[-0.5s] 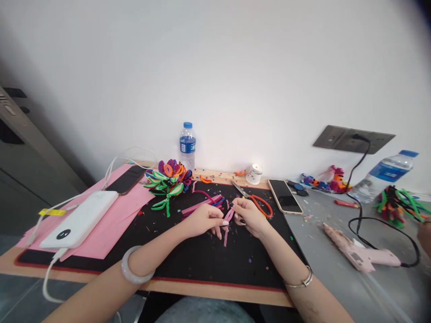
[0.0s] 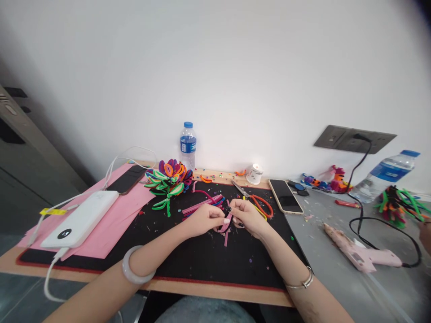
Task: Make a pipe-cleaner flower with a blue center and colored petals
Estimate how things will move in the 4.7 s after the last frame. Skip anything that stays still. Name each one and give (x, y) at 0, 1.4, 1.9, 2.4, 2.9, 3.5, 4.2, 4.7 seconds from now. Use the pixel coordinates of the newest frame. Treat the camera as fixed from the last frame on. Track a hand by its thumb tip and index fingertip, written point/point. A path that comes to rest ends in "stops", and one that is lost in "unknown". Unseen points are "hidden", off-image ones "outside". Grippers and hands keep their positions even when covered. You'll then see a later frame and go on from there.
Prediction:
left hand: (230, 220)/(225, 228) (230, 226)/(220, 226) (230, 220)/(226, 223) (230, 225)/(228, 226) (225, 220)/(227, 210) (227, 214)/(223, 223) (228, 226)/(219, 235) (229, 216)/(224, 224)
right hand: (230, 208)/(234, 212) (231, 204)/(236, 209) (232, 204)/(236, 208) (230, 206)/(236, 210) (230, 204)/(235, 209) (225, 211)/(228, 218) (223, 219)/(230, 225) (226, 210)/(224, 222)

